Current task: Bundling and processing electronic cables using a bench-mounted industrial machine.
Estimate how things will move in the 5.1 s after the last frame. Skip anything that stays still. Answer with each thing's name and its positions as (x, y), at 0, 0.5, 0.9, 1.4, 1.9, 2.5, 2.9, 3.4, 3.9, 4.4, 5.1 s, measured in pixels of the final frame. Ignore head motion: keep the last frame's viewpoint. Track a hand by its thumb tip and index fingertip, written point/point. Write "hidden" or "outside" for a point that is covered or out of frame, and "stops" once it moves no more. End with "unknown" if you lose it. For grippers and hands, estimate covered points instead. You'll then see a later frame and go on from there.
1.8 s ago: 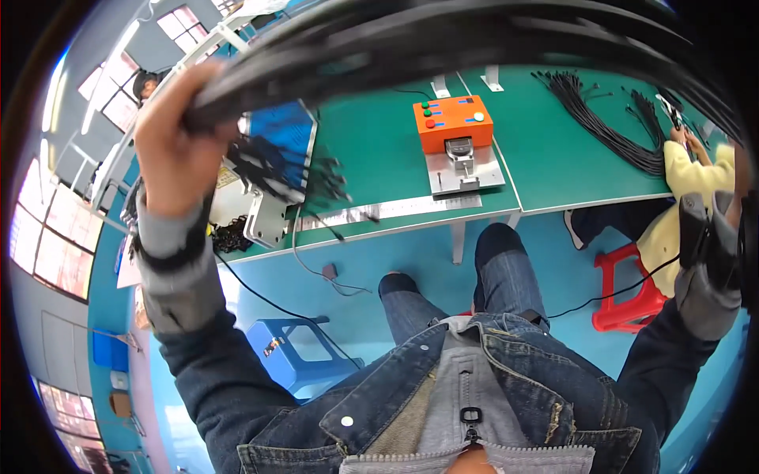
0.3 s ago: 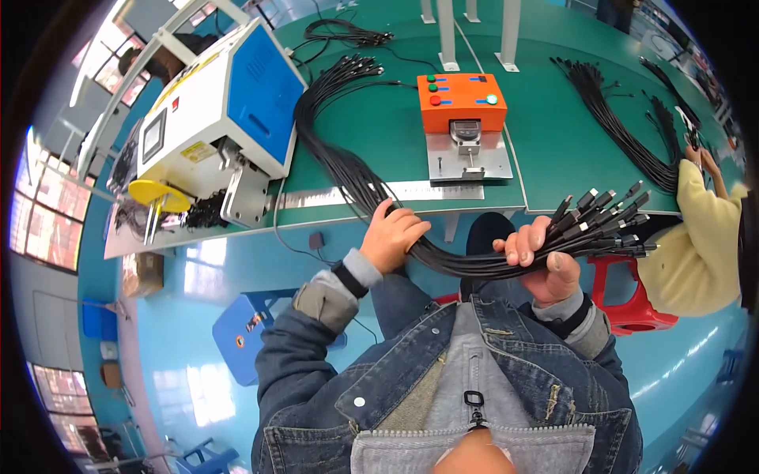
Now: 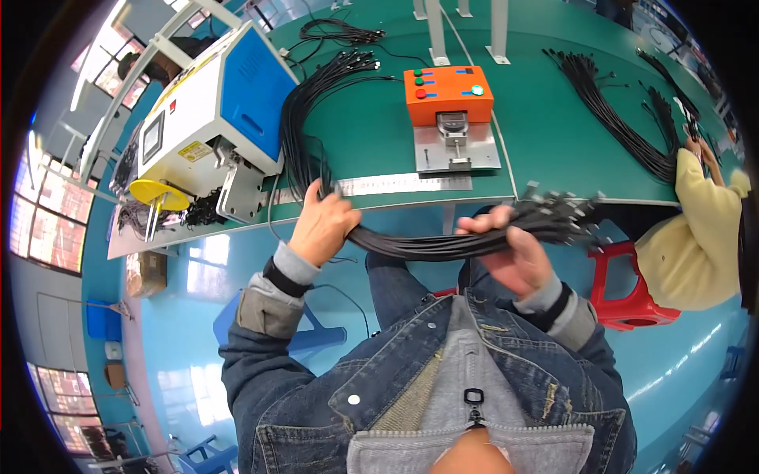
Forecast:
bundle of black USB cables: (332, 211) (332, 216) (324, 216) (320, 242) (324, 219) (325, 214) (323, 208) (321, 206) (323, 203) (323, 228) (321, 223)
left hand: (345, 224)/(349, 226) (450, 289)/(431, 217) (430, 261)/(430, 247) (434, 256)/(430, 250) (447, 225)/(449, 221) (433, 213)/(429, 210) (425, 200)/(422, 199) (427, 202)/(424, 199) (431, 203)/(430, 200) (443, 211)/(440, 206) (456, 225)/(450, 210)
right hand: (514, 233)/(503, 224) (427, 281)/(421, 266) (411, 231)/(408, 216) (401, 242)/(397, 237) (455, 195)/(442, 201) (464, 190)/(454, 206) (463, 181)/(454, 199) (461, 176)/(451, 194) (462, 175)/(452, 193) (469, 184)/(463, 203) (461, 197)/(465, 212)

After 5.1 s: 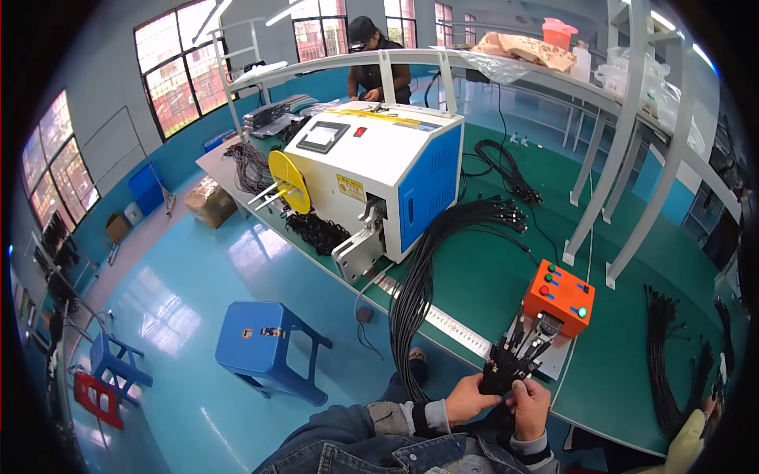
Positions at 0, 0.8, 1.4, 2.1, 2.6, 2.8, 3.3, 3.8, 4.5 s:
bundle of black USB cables: (406, 326) (415, 320) (421, 317) stops
left hand: (500, 395)/(503, 382) (493, 384)/(490, 378) (499, 379)/(495, 375) (497, 379)/(495, 373) (495, 388)/(494, 383) (496, 392)/(493, 385) (498, 376)/(495, 369) stops
right hand: (520, 379)/(514, 391) (521, 370)/(509, 376) (525, 364)/(513, 369) (525, 363)/(513, 368) (516, 400)/(520, 408) (513, 379)/(505, 388) (524, 369)/(513, 374) (523, 365)/(512, 371) (525, 362)/(514, 367)

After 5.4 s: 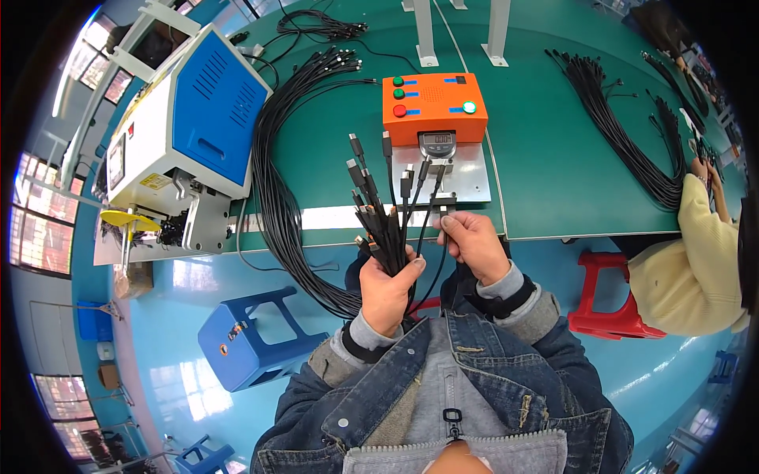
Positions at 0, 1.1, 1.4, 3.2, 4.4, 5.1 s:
left hand: (419, 264)/(410, 256) (416, 259)/(408, 253) (416, 259)/(408, 253) (414, 258)/(406, 249) (421, 272)/(418, 260) (431, 286)/(423, 273)

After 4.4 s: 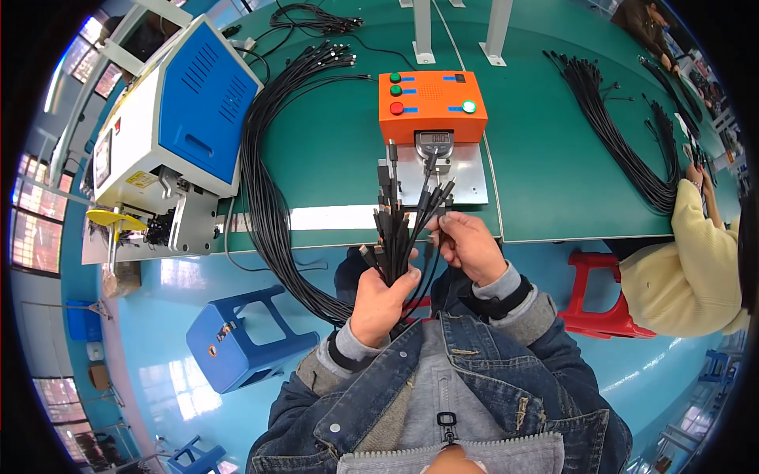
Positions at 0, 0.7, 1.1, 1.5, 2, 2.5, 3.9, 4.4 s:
left hand: (417, 275)/(414, 263) (427, 290)/(419, 277) (419, 280)/(415, 275) (418, 278)/(412, 273) (424, 277)/(414, 264) (402, 249)/(399, 234) (396, 238)/(397, 232) (398, 246)/(402, 241)
right hand: (445, 217)/(431, 229) (444, 216)/(431, 226) (443, 212)/(431, 221) (442, 213)/(432, 220) (439, 248)/(441, 246) (439, 219)/(431, 231) (440, 212)/(431, 223) (438, 237)/(437, 249)

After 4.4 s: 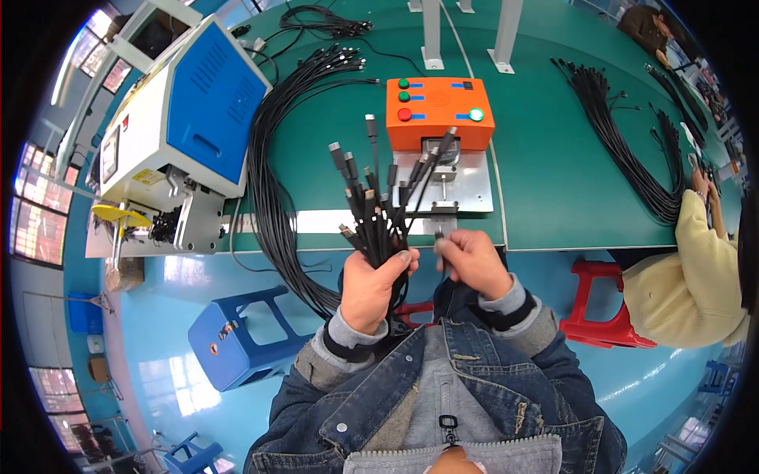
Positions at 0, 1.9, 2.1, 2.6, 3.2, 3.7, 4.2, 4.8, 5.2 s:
right hand: (442, 243)/(441, 255) (447, 221)/(438, 237) (448, 218)/(437, 234) (447, 217)/(434, 233) (475, 236)/(464, 237) (472, 278)/(456, 279) (445, 224)/(431, 237) (445, 225)/(435, 241) (447, 218)/(437, 236)

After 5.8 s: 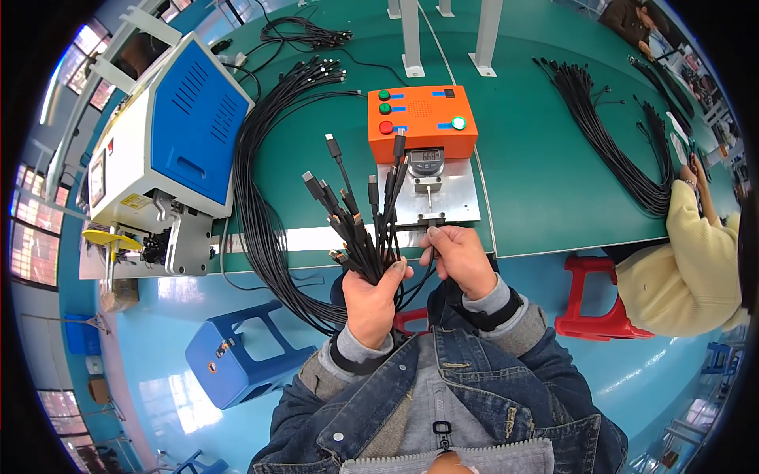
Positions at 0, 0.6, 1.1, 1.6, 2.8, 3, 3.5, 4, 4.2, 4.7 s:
left hand: (400, 263)/(399, 259) (417, 287)/(411, 280) (406, 276)/(399, 275) stops

